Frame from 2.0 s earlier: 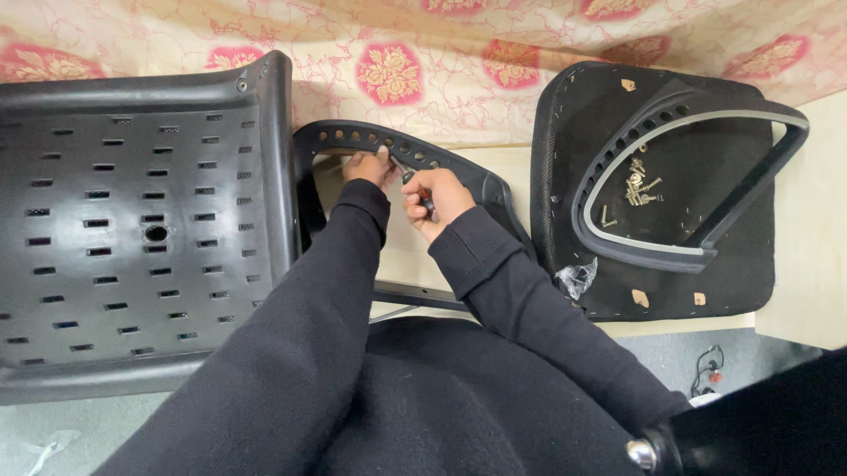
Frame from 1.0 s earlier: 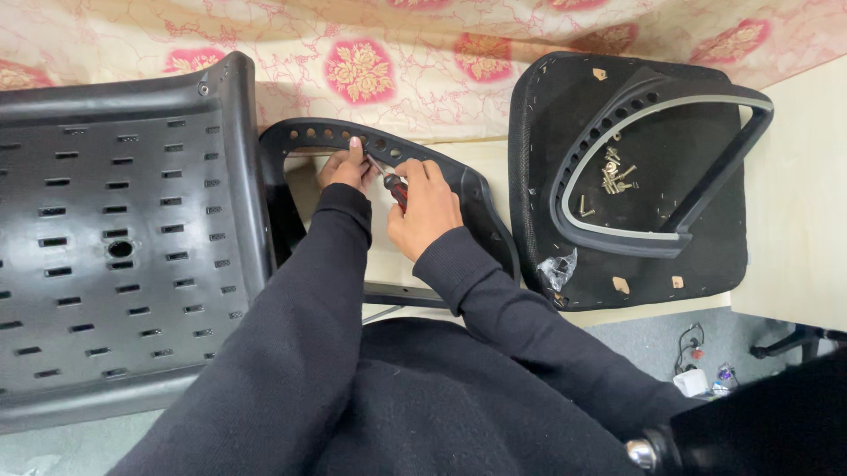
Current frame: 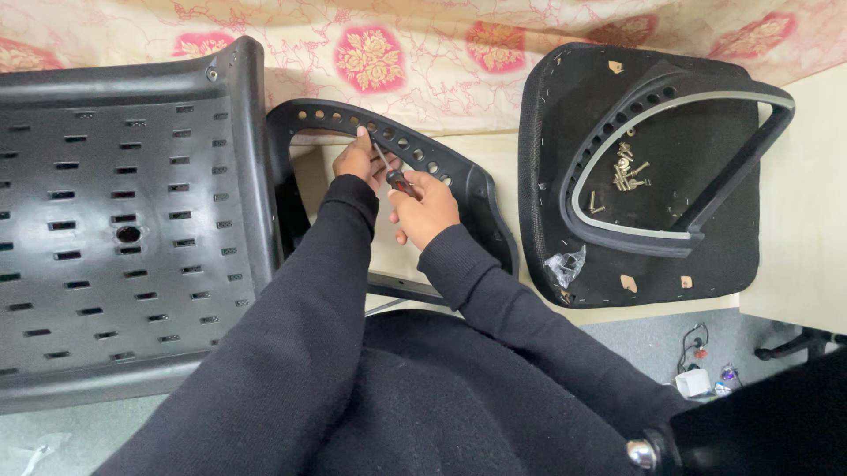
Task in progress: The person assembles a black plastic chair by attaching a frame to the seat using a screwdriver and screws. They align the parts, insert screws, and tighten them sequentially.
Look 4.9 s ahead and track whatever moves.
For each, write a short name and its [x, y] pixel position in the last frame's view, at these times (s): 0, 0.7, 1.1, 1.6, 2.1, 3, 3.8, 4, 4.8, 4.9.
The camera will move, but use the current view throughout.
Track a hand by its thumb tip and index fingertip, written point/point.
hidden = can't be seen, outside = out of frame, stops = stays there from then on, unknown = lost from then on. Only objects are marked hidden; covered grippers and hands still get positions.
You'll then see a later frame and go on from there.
black perforated armrest frame: [402, 141] [403, 142] [417, 132] [405, 135] [403, 122] [486, 128] [489, 123] stops
red and black handled screwdriver: [394, 178] [383, 175] [381, 179] [361, 175] [377, 153] [406, 169] [407, 164] [404, 167] [407, 176] [412, 179]
left hand: [362, 128]/[381, 137] [370, 132]/[388, 145] [388, 145]/[384, 168] [369, 145]/[376, 165] [381, 150]/[369, 160] [410, 175]/[401, 178] [410, 167]/[411, 187] [406, 168]/[407, 196] [411, 186]/[406, 180] [414, 189]/[407, 183]
right hand: [391, 194]/[404, 174] [395, 176]/[387, 172] [385, 157]/[369, 161] [391, 157]/[413, 114] [407, 157]/[413, 116] [475, 165]/[494, 135] [471, 163]/[495, 126] stops

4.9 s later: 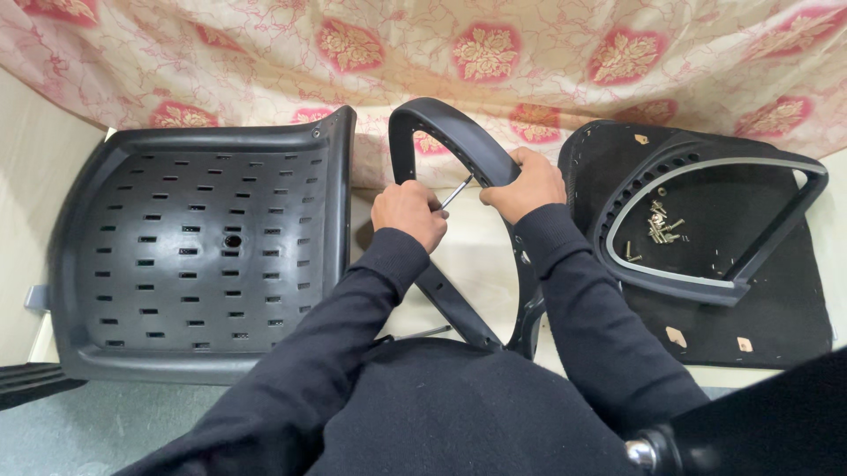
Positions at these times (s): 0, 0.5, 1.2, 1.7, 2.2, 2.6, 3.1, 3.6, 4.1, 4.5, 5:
black perforated armrest frame: [498, 165] [487, 170] [483, 174] [485, 181] [489, 166] [514, 138] [503, 137] [440, 174] [425, 195] stops
red and black handled screwdriver: [441, 208] [441, 214] [464, 138] [509, 164] [534, 141] [590, 146] [581, 157] [513, 182] [469, 242] [500, 242] [508, 232]
left hand: [441, 215]/[436, 211] [444, 220]/[434, 218] [476, 136]/[471, 139] [515, 132]/[502, 120] [460, 187]/[451, 157] [477, 157]/[461, 123] [471, 155]/[439, 113] [402, 201]/[388, 191] [390, 219]/[375, 220] [394, 217]/[398, 212] [393, 234]/[403, 206]
right hand: [483, 196]/[505, 169] [476, 199]/[496, 169] [476, 214]/[483, 147] [477, 190]/[490, 174] [502, 162]/[525, 169] [556, 129]/[565, 147] [556, 139]/[553, 146] [491, 178]/[486, 193] [464, 270]/[467, 239] [510, 280]/[505, 243] [531, 247]/[532, 231]

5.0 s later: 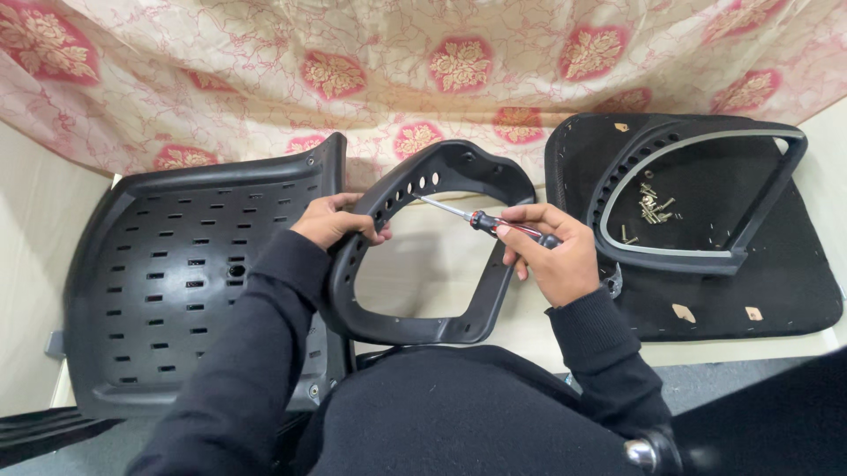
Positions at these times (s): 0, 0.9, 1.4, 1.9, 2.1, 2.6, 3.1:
black perforated armrest frame: [394, 192] [405, 211] stops
red and black handled screwdriver: [480, 219] [454, 249] [437, 245] [437, 247] [435, 247] [430, 253] [429, 253]
left hand: [373, 233]/[381, 206] [391, 263]/[384, 245] [408, 278]/[379, 240] [403, 280]/[381, 241] stops
right hand: [502, 231]/[503, 217] [466, 258]/[469, 241] [447, 249]/[450, 236] [447, 254]/[449, 239] [445, 256]/[446, 241] [452, 261]/[434, 252] [438, 262]/[436, 251]

